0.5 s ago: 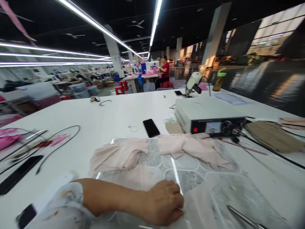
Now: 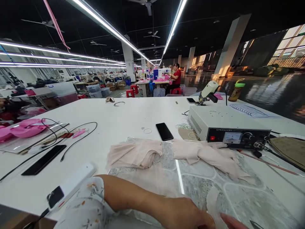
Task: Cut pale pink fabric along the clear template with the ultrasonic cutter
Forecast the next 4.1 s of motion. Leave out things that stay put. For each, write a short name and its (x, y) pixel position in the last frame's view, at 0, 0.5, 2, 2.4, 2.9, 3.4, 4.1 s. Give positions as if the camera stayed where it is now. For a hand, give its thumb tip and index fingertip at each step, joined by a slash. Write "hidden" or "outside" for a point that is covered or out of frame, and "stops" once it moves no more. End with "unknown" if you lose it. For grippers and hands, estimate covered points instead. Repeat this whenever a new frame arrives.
sheer pale pink fabric piece: (211, 210) (174, 214) (151, 185) (132, 154) (125, 152) hidden hidden
sheer pale pink fabric piece: hidden hidden hidden hidden hidden (197, 150) (179, 174)
left hand: outside (158, 210)/(167, 198) (127, 185)/(129, 188) (119, 144)/(125, 145) (161, 163)/(164, 161) unknown

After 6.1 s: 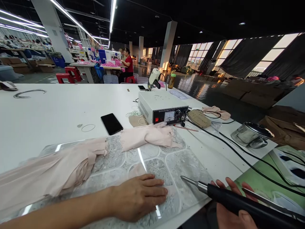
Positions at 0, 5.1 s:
left hand: (158, 209)/(172, 204) (159, 205)/(165, 199)

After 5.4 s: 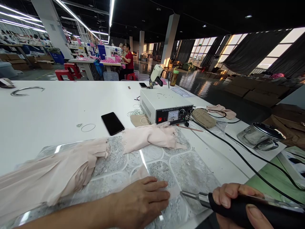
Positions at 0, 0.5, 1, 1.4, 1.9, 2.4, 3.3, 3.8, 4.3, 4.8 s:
black handheld ultrasonic cutter: (254, 210) (251, 208) (245, 200) (245, 200) (244, 205) (235, 204) (240, 214) (243, 215) (259, 217) (255, 203)
sheer pale pink fabric piece: (145, 193) (145, 193) (145, 193) (145, 193) (145, 193) (145, 193) (145, 193) (145, 193) (139, 197) (134, 197)
left hand: (164, 214)/(170, 206) (164, 214)/(170, 207) (163, 214)/(170, 207) (163, 213)/(169, 207) (163, 212)/(167, 206) (161, 212)/(166, 206) (160, 211)/(167, 206) (160, 212)/(167, 207) (162, 201)/(170, 198) (162, 199)/(167, 190)
right hand: (249, 201)/(243, 197) (241, 197)/(241, 198) (233, 189)/(233, 190) (232, 191)/(234, 192) (233, 194)/(236, 197) (224, 194)/(223, 196) (228, 202)/(227, 204) (228, 202)/(228, 204) (228, 194)/(229, 196) (228, 184)/(228, 184)

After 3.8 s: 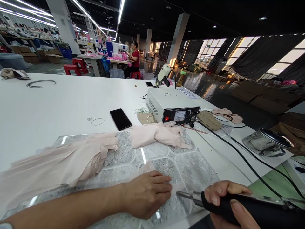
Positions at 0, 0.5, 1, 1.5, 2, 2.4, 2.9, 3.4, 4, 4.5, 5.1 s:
black handheld ultrasonic cutter: (249, 208) (263, 212) (260, 200) (257, 196) (248, 201) (238, 200) (236, 198) (229, 198) (226, 200) (230, 201) (243, 206)
sheer pale pink fabric piece: (149, 188) (145, 188) (141, 188) (142, 188) (142, 188) (142, 188) (142, 188) (142, 188) (142, 188) (142, 188) (157, 196)
left hand: (166, 202)/(172, 199) (169, 192)/(176, 190) (168, 191)/(173, 184) (164, 191)/(176, 185) (163, 190)/(178, 186) (162, 190)/(178, 187) (163, 191)/(177, 185) (163, 190)/(178, 186) (163, 191)/(178, 187) (166, 189)/(179, 185) (156, 209)/(160, 201)
right hand: (234, 196)/(234, 198) (234, 190)/(235, 192) (234, 181)/(235, 181) (235, 180)/(234, 178) (243, 191)/(243, 188) (230, 190)/(231, 191) (223, 187)/(225, 189) (219, 188)/(220, 188) (215, 191)/(213, 191) (214, 188)/(213, 190) unknown

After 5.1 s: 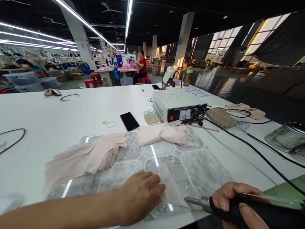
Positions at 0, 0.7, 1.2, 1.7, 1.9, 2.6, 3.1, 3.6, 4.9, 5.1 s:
black handheld ultrasonic cutter: (242, 196) (260, 204) (240, 184) (235, 182) (233, 182) (233, 183) (232, 185) (232, 185) (211, 174) (212, 174)
sheer pale pink fabric piece: (162, 188) (162, 189) (155, 183) stops
left hand: (160, 198)/(165, 192) (157, 199)/(168, 191) (153, 192)/(165, 188) (156, 190)/(166, 183) (157, 186)/(164, 183) (158, 185)/(166, 184) (158, 187)/(163, 182) (158, 187)/(164, 182) (158, 187)/(162, 184) (159, 187)/(162, 184)

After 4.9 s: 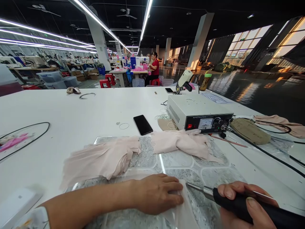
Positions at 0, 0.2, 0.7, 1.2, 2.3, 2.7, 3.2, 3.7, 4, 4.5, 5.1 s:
black handheld ultrasonic cutter: (255, 209) (256, 208) (255, 208) (253, 205) outside outside outside outside outside outside (293, 221)
left hand: (177, 206)/(180, 203) (177, 206)/(180, 203) (178, 206)/(179, 203) (178, 206)/(179, 202) (183, 199)/(192, 198) (185, 198)/(193, 199) (187, 199)/(194, 201) (189, 198)/(194, 202) (191, 202)/(194, 205) (192, 205)/(196, 207) (192, 202)/(194, 205)
right hand: (244, 197)/(255, 195) (244, 198)/(258, 197) (235, 189)/(243, 194) (231, 186)/(239, 191) (263, 214)/(260, 210) (267, 218)/(263, 214) (266, 220)/(261, 219) (270, 222)/(263, 220) (270, 223)/(264, 220) (262, 200)/(264, 198) (241, 186)/(245, 185)

